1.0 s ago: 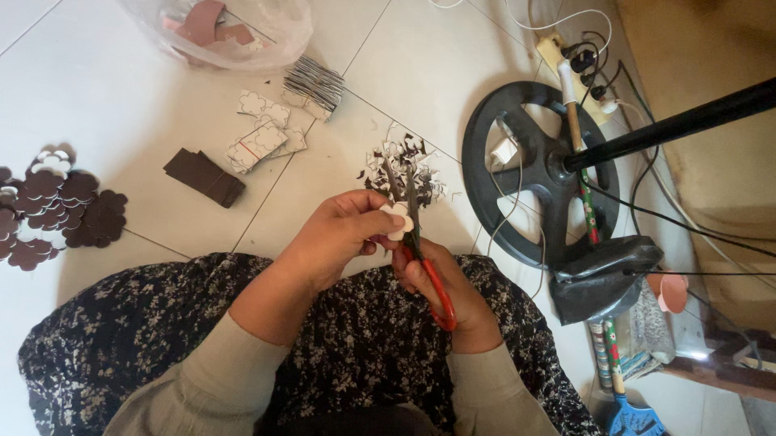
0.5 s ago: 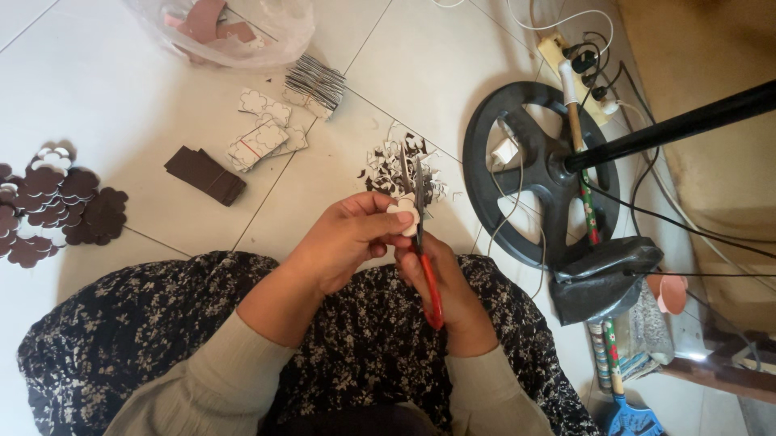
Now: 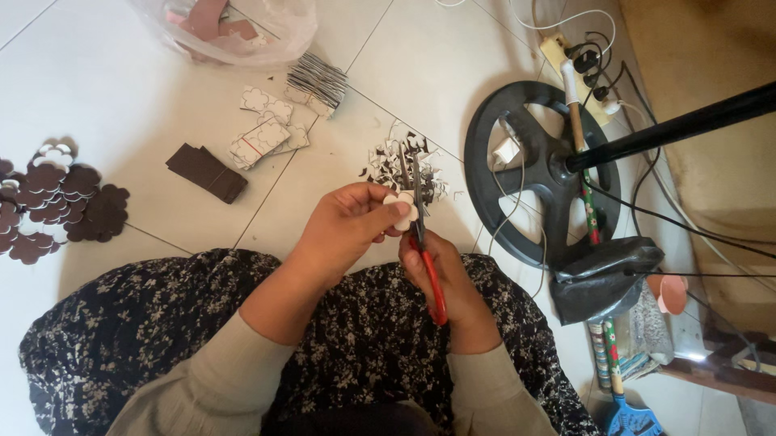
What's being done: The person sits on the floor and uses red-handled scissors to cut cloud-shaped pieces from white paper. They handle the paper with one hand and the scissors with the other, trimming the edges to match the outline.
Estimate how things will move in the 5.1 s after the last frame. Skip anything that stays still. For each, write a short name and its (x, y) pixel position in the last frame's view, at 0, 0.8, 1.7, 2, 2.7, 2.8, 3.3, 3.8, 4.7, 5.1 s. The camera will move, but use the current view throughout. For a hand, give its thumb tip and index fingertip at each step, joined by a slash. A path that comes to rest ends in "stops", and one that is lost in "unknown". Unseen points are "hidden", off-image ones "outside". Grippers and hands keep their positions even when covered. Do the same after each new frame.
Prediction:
red-handled scissors: (421, 242) (415, 240) (411, 239) (410, 240) (409, 240) (410, 241) (406, 239) (414, 227) (409, 216) (433, 210)
white flower-shaped paper cutout: (401, 211) (390, 205) (382, 199) (378, 199) (375, 197) (376, 193) (374, 193) (369, 189) hidden hidden
left hand: (403, 207)/(402, 206) (393, 203)/(391, 202) (390, 198)/(391, 201) (388, 202)/(387, 201) (388, 200)/(389, 198) (385, 197)/(388, 195) (386, 198)/(388, 201) (374, 196)/(381, 190) (95, 156)/(67, 131) (132, 172)/(66, 154)
right hand: (404, 248)/(405, 260) (399, 253)/(401, 260) (395, 250)/(397, 256) (395, 253)/(396, 261) (393, 253)/(396, 262) (395, 252)/(397, 263) (392, 249)/(392, 262) (404, 233)/(399, 252) (398, 222)/(401, 247) (424, 210)/(419, 237)

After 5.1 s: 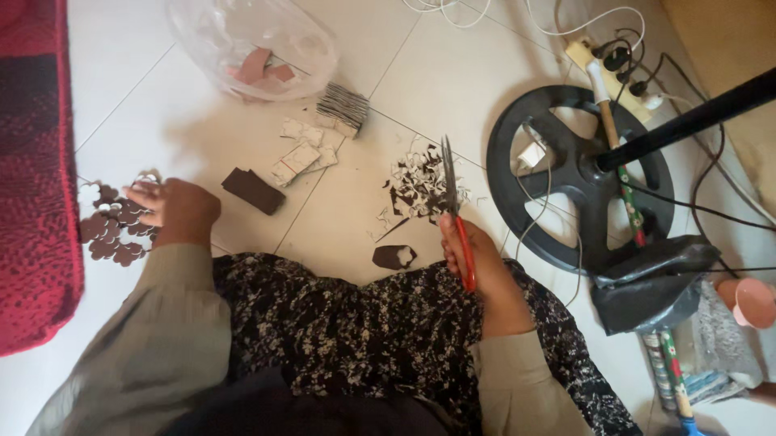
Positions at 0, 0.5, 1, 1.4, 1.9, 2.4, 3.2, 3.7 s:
red-handled scissors: (456, 216) (459, 214) (450, 214) (459, 208) (459, 201) (429, 222) stops
brown-backed white paper with flower outline: (393, 257) (393, 257) (395, 253) (409, 206) (412, 205) (399, 170) (405, 173) (405, 174)
left hand: (202, 195)/(156, 183) (390, 249)/(381, 214) (395, 258)/(380, 235) (408, 203)/(411, 199) (415, 203)/(417, 192) (398, 178)/(389, 177) (406, 184)/(393, 187) (404, 182)/(387, 184)
right hand: (446, 216)/(444, 243) (440, 216)/(447, 241) (432, 217)/(442, 242) (434, 213)/(436, 222) (421, 214)/(441, 218) (415, 224)/(409, 236) (417, 226)/(410, 240) (417, 227)/(411, 244)

